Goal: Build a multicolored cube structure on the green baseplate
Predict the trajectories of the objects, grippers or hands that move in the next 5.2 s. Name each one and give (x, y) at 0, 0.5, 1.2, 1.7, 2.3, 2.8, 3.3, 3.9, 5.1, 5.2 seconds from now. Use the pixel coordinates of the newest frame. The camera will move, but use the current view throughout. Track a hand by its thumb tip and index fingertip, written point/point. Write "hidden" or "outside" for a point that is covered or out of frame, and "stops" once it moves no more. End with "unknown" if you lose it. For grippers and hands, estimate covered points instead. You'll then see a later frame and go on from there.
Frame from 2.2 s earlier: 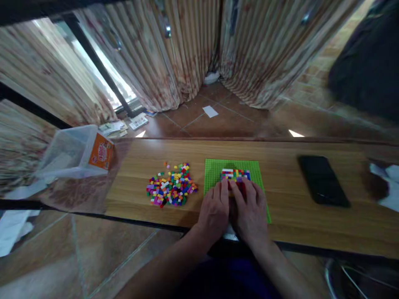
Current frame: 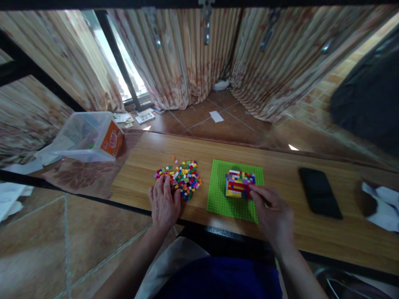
small red brick: hidden hidden hidden hidden hidden hidden hidden (193, 191) (252, 192) (251, 191)
right hand: (253, 192)/(248, 188) (249, 186)/(244, 176) (248, 185)/(245, 175) (249, 184)/(251, 177) (248, 183)/(250, 178) (248, 183)/(250, 178) (201, 202)/(197, 198) (194, 195)/(189, 194) (256, 196)/(252, 194) (254, 195)/(250, 193)

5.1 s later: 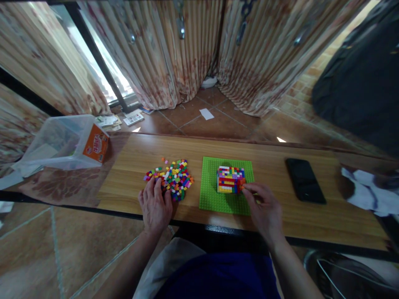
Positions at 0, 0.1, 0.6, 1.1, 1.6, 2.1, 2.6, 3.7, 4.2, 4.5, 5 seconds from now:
small orange brick: hidden hidden hidden hidden hidden (192, 181) (192, 181) (192, 181) (190, 181) (191, 182) (234, 186)
right hand: (246, 190)/(242, 188) (243, 189)/(240, 187) (241, 187)/(241, 186) (244, 187)/(245, 186) (240, 182)/(242, 181) (239, 183)/(242, 181) (237, 183)/(240, 181) (200, 195)/(192, 191) (194, 183)/(186, 180) (195, 185)/(188, 181) (236, 189)/(232, 185)

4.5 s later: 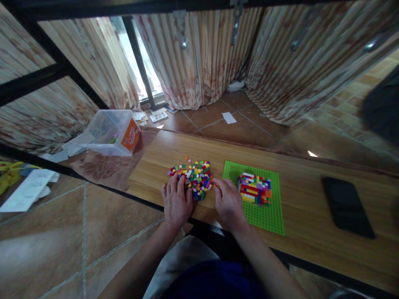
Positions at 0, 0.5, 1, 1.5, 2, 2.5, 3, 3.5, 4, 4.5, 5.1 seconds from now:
small orange brick: (213, 183) (260, 195) (258, 191) (264, 190) (261, 190) (261, 190) hidden hidden hidden hidden hidden
small red-orange brick: hidden hidden hidden hidden hidden hidden (212, 181) (211, 180) (237, 199) (258, 193) (259, 192)
right hand: (217, 187)/(210, 181) (262, 198)/(258, 193) (261, 194)/(258, 191) (266, 192)/(266, 187) (264, 188)/(266, 181) (263, 189)/(264, 183) (221, 189)/(212, 185) (213, 181)/(206, 179) (240, 204)/(234, 199) (262, 197)/(258, 194) (260, 195)/(262, 191)

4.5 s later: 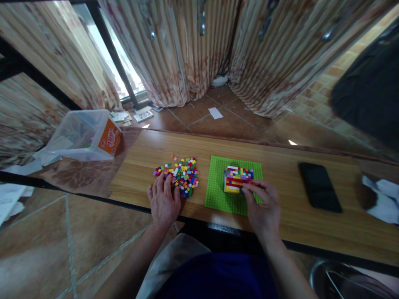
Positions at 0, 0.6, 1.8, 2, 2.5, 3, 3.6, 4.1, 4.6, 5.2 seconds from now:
small magenta brick: hidden hidden hidden hidden (190, 181) (196, 183) (218, 192) (242, 182) (245, 178) (241, 179)
right hand: (246, 189)/(243, 186) (245, 187)/(246, 183) (215, 202)/(211, 197) (204, 195)/(200, 188) (194, 184)/(190, 181) (197, 183)/(194, 186) (218, 196)/(212, 194) (242, 185)/(238, 183) (246, 184)/(245, 179) (241, 180)/(253, 170)

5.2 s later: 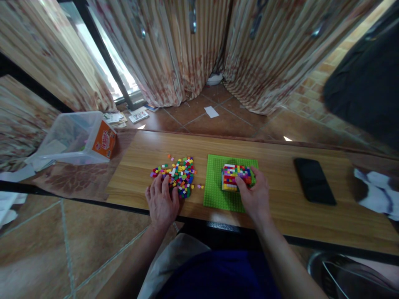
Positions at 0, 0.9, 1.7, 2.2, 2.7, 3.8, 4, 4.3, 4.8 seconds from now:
small magenta brick: (238, 177) (225, 181) (225, 181) (225, 181) (225, 181) hidden hidden hidden hidden
small blue-violet brick: hidden hidden (191, 180) (196, 182) (197, 180) (236, 183) (234, 181) (237, 180) (239, 176)
right hand: (238, 178)/(249, 168) (223, 188)/(218, 183) (192, 181)/(189, 180) (201, 183)/(194, 181) (198, 182)/(196, 183) (240, 186)/(235, 182) (237, 185)/(232, 183) (239, 184)/(235, 183) (241, 179)/(249, 168)

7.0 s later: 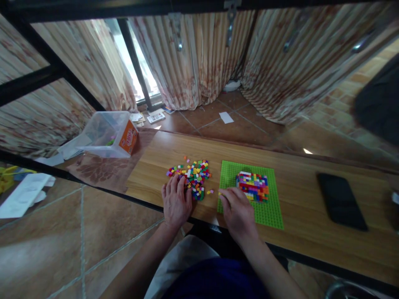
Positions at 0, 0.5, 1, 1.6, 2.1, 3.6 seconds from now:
small yellow brick: (220, 194) (246, 189) (247, 186) (246, 187) (240, 190) hidden
small yellow brick: (208, 193) (208, 193) (208, 193) (208, 193) (208, 193) (246, 189)
right hand: (222, 194)/(217, 193) (249, 189)/(246, 187) (250, 188)/(247, 188) (248, 193)/(246, 189) (240, 199)/(235, 191) (249, 193)/(247, 191)

